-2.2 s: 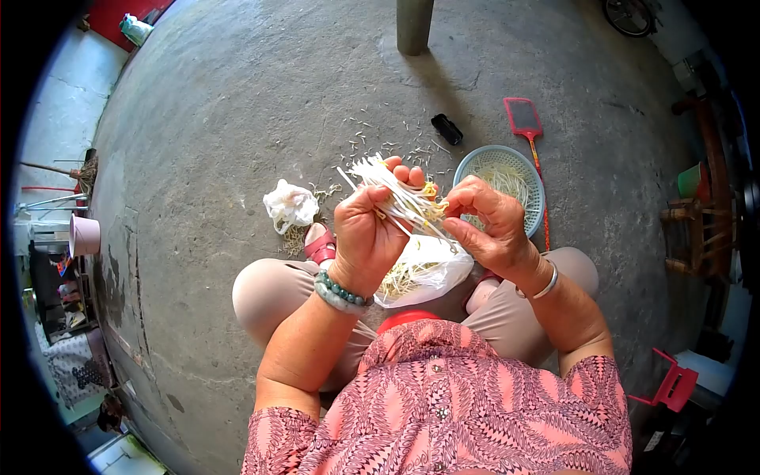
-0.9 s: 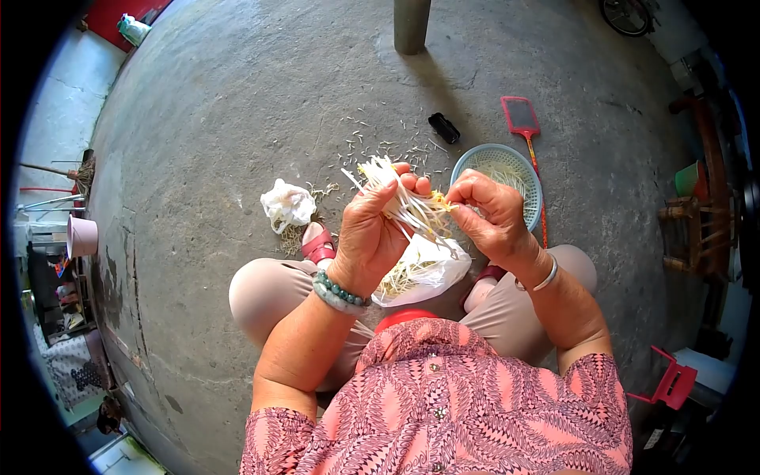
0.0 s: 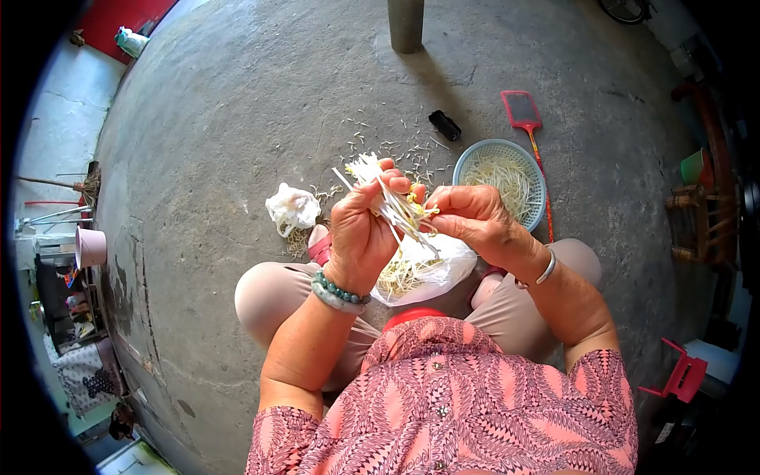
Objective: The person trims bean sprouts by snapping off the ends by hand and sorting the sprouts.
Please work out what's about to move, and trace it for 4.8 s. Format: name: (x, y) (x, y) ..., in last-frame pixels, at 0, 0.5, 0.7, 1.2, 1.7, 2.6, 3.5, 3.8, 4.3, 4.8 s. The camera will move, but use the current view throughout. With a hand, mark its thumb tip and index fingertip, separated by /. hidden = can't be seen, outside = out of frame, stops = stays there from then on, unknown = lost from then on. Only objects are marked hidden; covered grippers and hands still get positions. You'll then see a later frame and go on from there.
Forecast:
bunch of bean sprouts: (392, 198) (384, 193) (381, 191) (380, 192) (378, 195) (392, 201) (389, 205) (386, 205) (405, 193) (422, 212)
left hand: (373, 179)/(385, 161) (368, 176)/(379, 157) (357, 173)/(367, 157) (360, 173)/(369, 160) (355, 176)/(361, 167) (381, 183)/(386, 169) (375, 195)/(388, 172) (379, 194)/(387, 175) (394, 191)/(415, 175) (405, 195)/(430, 195)
right hand: (433, 222)/(424, 219) (449, 209)/(435, 209) (447, 213)/(435, 220) (445, 209)/(430, 220) (447, 204)/(434, 220) (453, 208)/(449, 212) (426, 187)/(419, 180) (404, 236)/(401, 190) (430, 206)/(423, 188) (436, 199)/(423, 204)

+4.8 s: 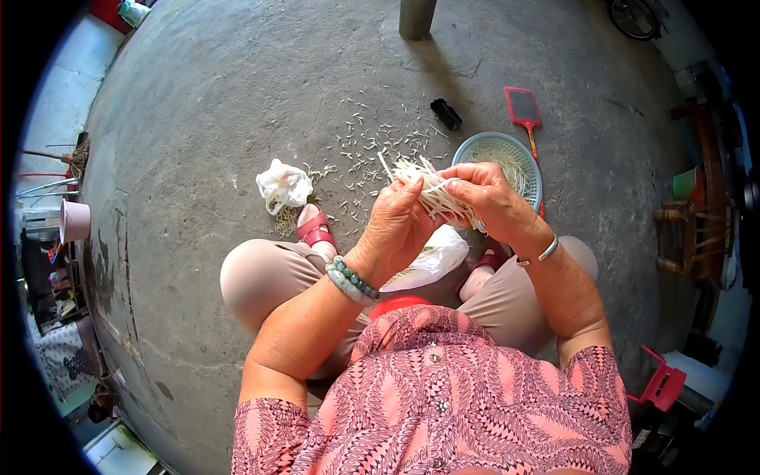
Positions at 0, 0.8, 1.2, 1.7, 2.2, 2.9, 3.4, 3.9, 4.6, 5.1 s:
bunch of bean sprouts: (432, 192) (414, 183) (408, 181) (408, 182) (408, 168) (425, 172) (472, 186) (492, 189) (471, 190) (418, 181)
left hand: (418, 173)/(442, 176) (396, 162)/(413, 162) (397, 162)/(410, 160) (394, 161)/(407, 159) (385, 151)/(402, 146) (404, 150)/(418, 149) (454, 162)/(467, 163) (473, 163)/(484, 165) (456, 168)/(470, 171) (392, 158)/(412, 155)
right hand: (447, 181)/(432, 185) (458, 176)/(453, 161) (437, 197)/(433, 180) (440, 193)/(437, 174) (444, 198)/(447, 190) (470, 220)/(471, 207) (540, 214)/(537, 208) (533, 217)/(541, 206) (520, 203)/(520, 201) (475, 183)/(467, 174)

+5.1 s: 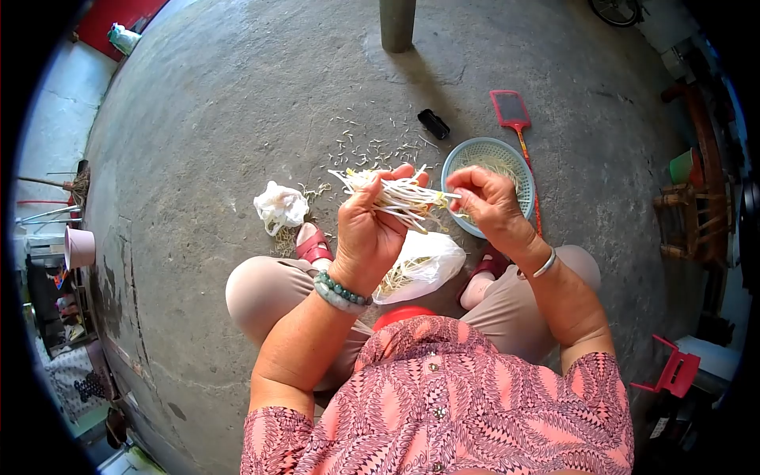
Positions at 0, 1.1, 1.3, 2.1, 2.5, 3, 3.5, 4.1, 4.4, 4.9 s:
bunch of bean sprouts: (398, 196) (424, 195) (443, 196) hidden hidden hidden hidden hidden hidden hidden
left hand: (370, 176)/(389, 171) (409, 193)/(428, 168) (430, 195)/(449, 170) (472, 200)/(472, 201) (404, 280)/(406, 279) (382, 237)/(380, 212) (408, 266)/(410, 258) (407, 262)/(407, 260) (386, 260)/(387, 260) (423, 274)/(424, 280)
right hand: (455, 192)/(447, 185) (444, 253)/(443, 250) (451, 269)/(453, 263) (470, 291)/(468, 286) (475, 274)/(471, 268) (465, 267)/(461, 256) (458, 263)/(455, 257) (464, 253)/(461, 246) (465, 245)/(462, 241) (460, 245)/(447, 240)

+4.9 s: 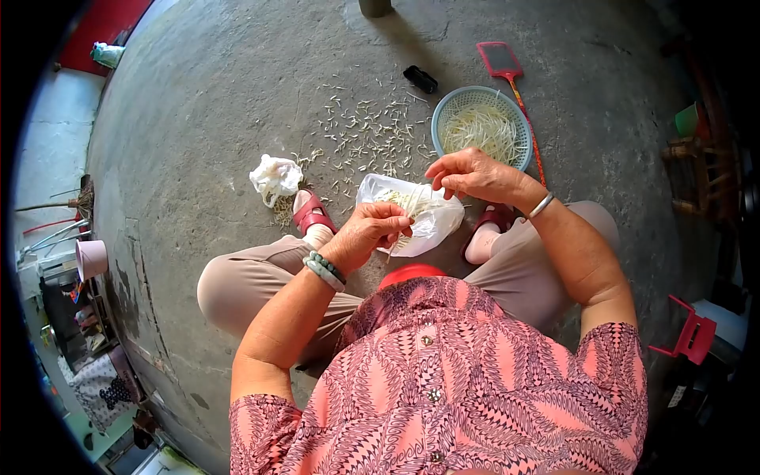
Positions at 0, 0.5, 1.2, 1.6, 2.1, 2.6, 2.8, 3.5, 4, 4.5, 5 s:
a few bean sprouts: (401, 226) (431, 213) (420, 203) (427, 174) hidden hidden hidden hidden hidden hidden hidden
left hand: (407, 217)/(410, 223) (426, 226)/(426, 233) (411, 211)/(412, 216) (428, 184)/(427, 193) (406, 204)/(407, 209) (425, 228)/(425, 215) (429, 235)/(437, 230) (411, 217)/(408, 213) (413, 211)/(408, 207) (420, 218)/(420, 222) (400, 194)/(407, 199)
right hand: (443, 183)/(431, 180) (446, 204)/(442, 203) (437, 190)/(436, 197) (461, 130)/(459, 139) (454, 231)/(450, 227) (467, 241)/(461, 233) (463, 231)/(454, 224) (459, 224)/(448, 214) (455, 222)/(444, 211) (461, 224)/(448, 210) (457, 217)/(447, 207)

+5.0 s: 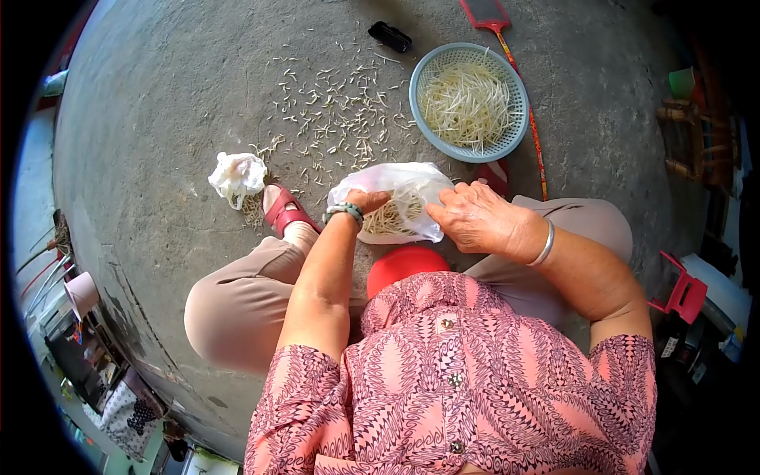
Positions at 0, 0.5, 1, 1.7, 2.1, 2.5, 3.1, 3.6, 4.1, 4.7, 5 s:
left hand: (380, 178)/(388, 181) (416, 171)/(424, 169) (429, 205)/(437, 202) (389, 201)/(385, 195) (394, 209)/(394, 194) (377, 209)/(377, 205) (377, 217)/(373, 216) (392, 211)/(380, 202) (379, 213)/(377, 210) (381, 223)/(387, 221) (383, 227)/(385, 220)
right hand: (455, 223)/(442, 213) (457, 219)/(444, 208) (457, 221)/(444, 209) (461, 221)/(443, 209) (457, 219)/(444, 209) (457, 221)/(448, 207) (459, 216)/(452, 206) (463, 213)/(451, 203) (458, 211)/(449, 202) (465, 214)/(458, 206) (463, 214)/(459, 205)

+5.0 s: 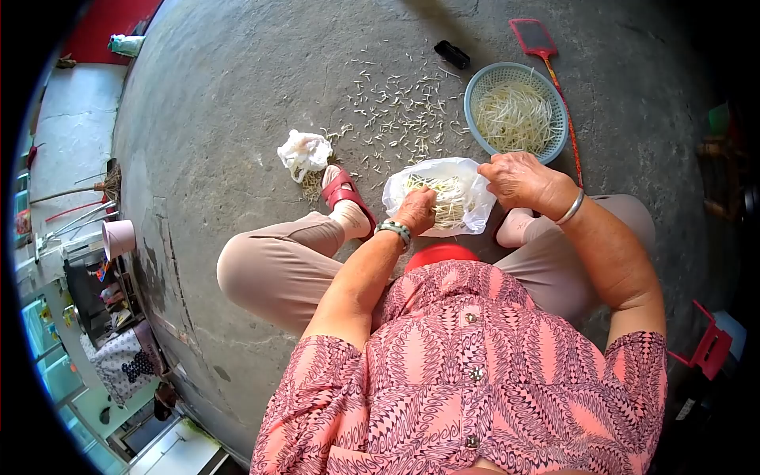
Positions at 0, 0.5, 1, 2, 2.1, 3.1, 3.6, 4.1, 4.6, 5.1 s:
red fly swatter: (549, 65) (549, 65) (549, 65) (550, 62) (552, 63) (646, 29) (599, 10) (576, 15) (575, 23) (576, 25)
left hand: (428, 209)/(430, 203) (421, 214)/(426, 207) (425, 215)/(423, 211) (427, 220)/(427, 214) (426, 218)/(427, 211) (428, 225)/(433, 219) (447, 208)/(449, 206) (458, 196)/(462, 198) stops
right hand: (497, 187)/(494, 180) (548, 120)/(542, 110) (594, 226)/(594, 229) (575, 154)/(579, 155) (580, 152)/(583, 156) (660, 171)/(656, 174) (648, 145)/(646, 148) (630, 132)/(630, 139) stops

